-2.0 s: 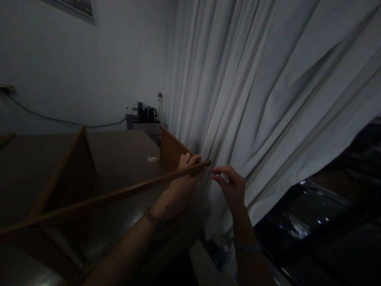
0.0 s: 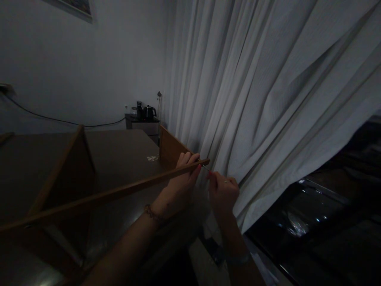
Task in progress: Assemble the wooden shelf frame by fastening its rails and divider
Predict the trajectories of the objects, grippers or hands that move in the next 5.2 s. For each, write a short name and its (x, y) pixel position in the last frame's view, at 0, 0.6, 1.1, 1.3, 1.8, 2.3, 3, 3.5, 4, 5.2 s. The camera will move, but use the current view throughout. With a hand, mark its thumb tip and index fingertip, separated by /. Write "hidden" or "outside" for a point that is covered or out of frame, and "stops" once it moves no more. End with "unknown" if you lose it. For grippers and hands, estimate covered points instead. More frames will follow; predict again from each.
small metal hex key: (208, 169) (207, 171) (207, 169) (206, 169) (206, 170) (205, 170) (207, 169) (207, 169) (216, 172) hidden
right hand: (211, 173)/(209, 179) (212, 167)/(198, 180) (214, 170)/(206, 177) (217, 174)/(204, 173) (211, 180)/(205, 177) (215, 169)/(207, 175) (217, 170)/(207, 176) (211, 169)/(203, 175) (228, 171)/(216, 177) (202, 162)/(205, 160)

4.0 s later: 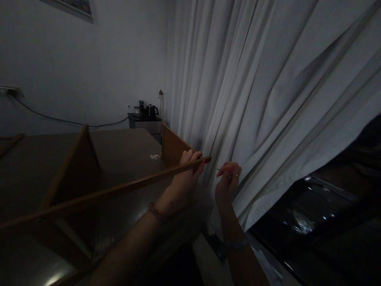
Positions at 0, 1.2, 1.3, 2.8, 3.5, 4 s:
right hand: (230, 168)/(219, 174) (205, 159)/(207, 158) (205, 159)/(207, 158) (207, 160)/(206, 158) (202, 163)/(206, 165) (204, 163)/(206, 164)

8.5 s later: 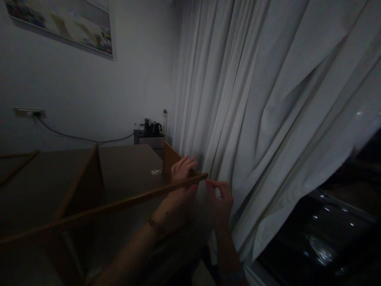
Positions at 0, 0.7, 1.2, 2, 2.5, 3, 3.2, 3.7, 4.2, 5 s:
wooden shelf frame: (83, 216) (91, 213) (89, 214) stops
left hand: (200, 185)/(199, 166) (197, 175)/(200, 179) stops
right hand: (208, 183)/(207, 183) (203, 183)/(203, 183) (202, 180)/(203, 181) (200, 177)/(199, 172) (199, 178)/(200, 176) (230, 185)/(219, 180) (226, 186)/(217, 186) (218, 192)/(217, 181) (215, 188)/(214, 171) (212, 180)/(209, 187)

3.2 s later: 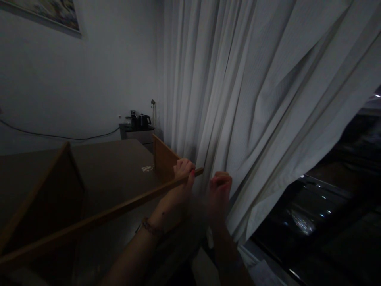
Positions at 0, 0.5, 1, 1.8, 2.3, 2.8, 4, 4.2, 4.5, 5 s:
right hand: (226, 182)/(215, 183) (216, 188)/(215, 176) (213, 185)/(211, 166) (209, 176)/(205, 183) (206, 181)/(203, 179) (210, 181)/(197, 174) (215, 179)/(207, 185) (214, 179)/(207, 184) (214, 180)/(208, 183) (222, 183)/(214, 186)

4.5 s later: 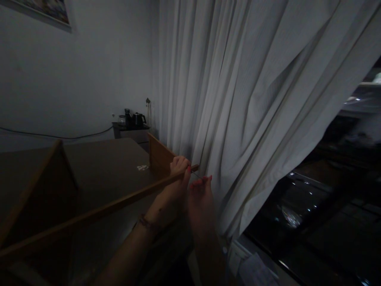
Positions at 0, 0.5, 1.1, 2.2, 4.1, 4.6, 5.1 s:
wooden shelf frame: (51, 233) (52, 233) (51, 233) (40, 213) (40, 213) (40, 213) (31, 226)
small metal hex key: (199, 176) (204, 177) (207, 186) hidden hidden hidden hidden
left hand: (188, 167)/(190, 172) (188, 167)/(190, 172) (191, 169)/(195, 165) (142, 214)/(134, 213) unknown
right hand: (209, 176)/(203, 179) (217, 178)/(209, 181) (220, 185)/(215, 190) (217, 249)/(211, 269) unknown

